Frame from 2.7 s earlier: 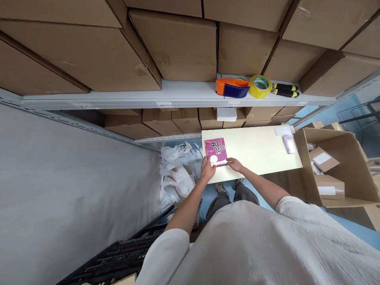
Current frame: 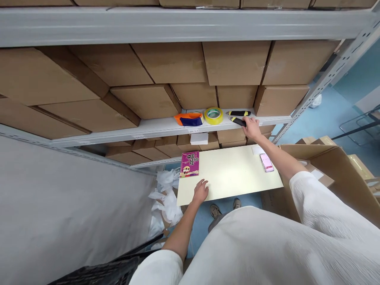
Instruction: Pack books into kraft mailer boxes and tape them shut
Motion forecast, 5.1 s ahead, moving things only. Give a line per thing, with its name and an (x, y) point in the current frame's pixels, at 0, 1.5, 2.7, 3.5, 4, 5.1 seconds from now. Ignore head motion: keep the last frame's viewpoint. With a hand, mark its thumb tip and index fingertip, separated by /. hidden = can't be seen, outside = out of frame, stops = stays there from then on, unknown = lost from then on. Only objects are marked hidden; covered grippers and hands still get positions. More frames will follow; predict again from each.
black and yellow utility knife: (239, 121) hidden (254, 177) stops
orange and blue tape dispenser: (189, 120) (189, 120) (206, 158) (240, 172) (199, 142) (199, 142)
left hand: (137, 187)/(139, 182) (132, 191)/(134, 186) (130, 189)/(133, 184) (137, 195)/(140, 191) (139, 192)/(142, 188) (107, 231)/(109, 222)
right hand: (173, 129)/(172, 122) (154, 143)/(153, 141) (145, 160)/(145, 157) (175, 173)/(174, 170) (170, 176)/(170, 175) (126, 201)/(127, 200)

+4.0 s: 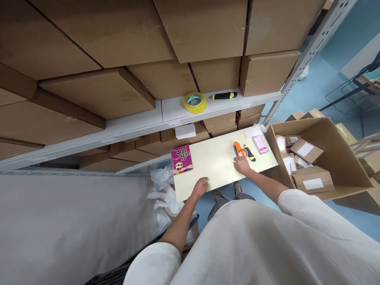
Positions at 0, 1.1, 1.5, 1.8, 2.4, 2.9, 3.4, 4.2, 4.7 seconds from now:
translucent white wrapping sheet: hidden (145, 129) (145, 129) (145, 129) (145, 129) (109, 159) (108, 158) (99, 159) (87, 159)
left hand: (137, 183)/(140, 179) (112, 225)/(112, 217) (105, 228)/(103, 221) (99, 220)/(96, 216) (110, 208)/(107, 205) (113, 205)/(110, 204) (112, 207)/(109, 206) (101, 209)/(97, 209) (85, 215)/(84, 214)
right hand: (165, 163)/(165, 162) (125, 195)/(126, 194) (104, 203)/(104, 204) (96, 194)/(96, 195) unknown

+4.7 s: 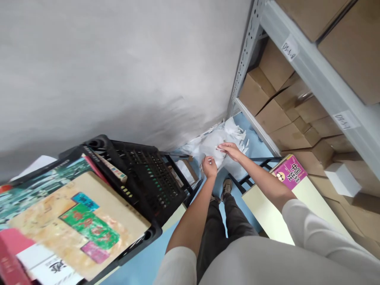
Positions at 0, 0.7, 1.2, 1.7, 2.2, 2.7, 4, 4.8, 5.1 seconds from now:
translucent white wrapping sheet: (214, 148) (307, 235) outside outside outside outside outside outside outside
left hand: (144, 159)/(143, 158) (162, 170)/(166, 161) (193, 188)/(195, 186) (204, 209)/(205, 209) (186, 201)/(187, 198) (180, 184)/(182, 182) (179, 193)/(179, 191) (180, 198)/(191, 177) (189, 195)/(191, 182)
right hand: (149, 148)/(150, 148) (180, 170)/(178, 165) (222, 205)/(221, 197) (221, 222)/(218, 216) (204, 215)/(205, 205) (214, 217)/(212, 213) (197, 211)/(206, 201) (200, 210)/(210, 202) (203, 210)/(211, 202)

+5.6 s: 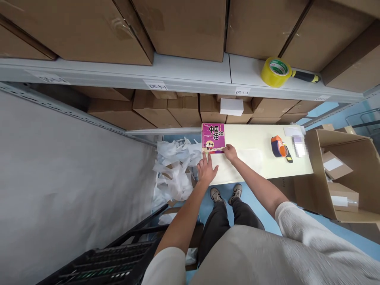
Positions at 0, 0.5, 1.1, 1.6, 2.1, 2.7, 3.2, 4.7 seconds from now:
magenta children's book: (213, 138) (212, 139) (237, 154) (240, 164) (237, 166) (235, 169) (233, 168) (250, 165)
translucent white wrapping sheet: (229, 165) (229, 165) (229, 165) (229, 165) (229, 165) (256, 168) (251, 161) (271, 155)
left hand: (148, 166)/(140, 155) (148, 167)/(141, 157) (155, 165)/(150, 153) (155, 162)/(150, 152) (164, 169)/(160, 157) (163, 170)/(159, 159) (162, 170)/(159, 159) (184, 159)/(184, 153)
right hand: (154, 150)/(154, 147) (155, 145)/(154, 146) (176, 157)/(174, 157) (179, 162)/(177, 162) (178, 165)/(174, 163) (186, 159)/(188, 156) (172, 161)/(171, 156) (189, 149)/(191, 154)

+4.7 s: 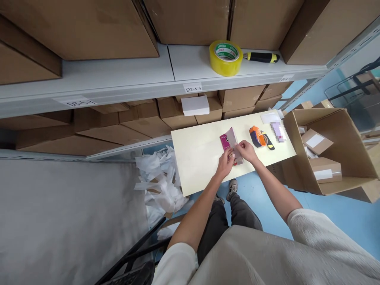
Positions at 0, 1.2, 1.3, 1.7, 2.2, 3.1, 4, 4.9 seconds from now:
magenta children's book: (230, 147) (213, 146) (216, 144) (226, 140) (228, 136) (232, 147) (221, 150) (234, 143)
black and yellow utility knife: (269, 142) (269, 142) (269, 142) (269, 142) (269, 142) (276, 148) (286, 130) (192, 159)
translucent white wrapping sheet: (232, 146) (207, 149) (210, 147) (218, 144) (218, 141) (224, 152) (221, 150) (213, 150)
left hand: (164, 156)/(164, 150) (141, 165)/(136, 155) unknown
right hand: (167, 145)/(170, 149) (156, 155)/(157, 151) (158, 154)/(159, 149) (166, 152)/(166, 148) (162, 156)/(162, 151) (191, 151)/(190, 145) (205, 139)/(204, 137) (148, 155)/(151, 160)

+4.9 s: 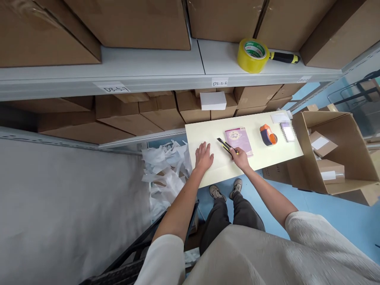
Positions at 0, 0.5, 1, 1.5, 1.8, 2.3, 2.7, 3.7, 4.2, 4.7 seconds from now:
black and yellow utility knife: (227, 146) (214, 147) (211, 147) (212, 150) (214, 156) (220, 168) (225, 177) (242, 184) (278, 173) (340, 121)
left hand: (143, 156)/(142, 146) (144, 158)/(139, 144) (144, 157)/(140, 145) (142, 158)/(139, 145) (142, 160)/(139, 145) (140, 160)/(141, 154) (144, 168)/(142, 157) (143, 168)/(143, 156) (142, 168)/(142, 156) (139, 169)/(139, 156)
right hand: (161, 150)/(162, 155) (149, 156)/(152, 154) (147, 155)/(150, 153) (147, 158)/(150, 156) (149, 162)/(152, 161) (152, 174)/(155, 171) (156, 181)/(158, 178) (165, 179)/(165, 180) (176, 161)/(174, 163) (220, 118)/(207, 119)

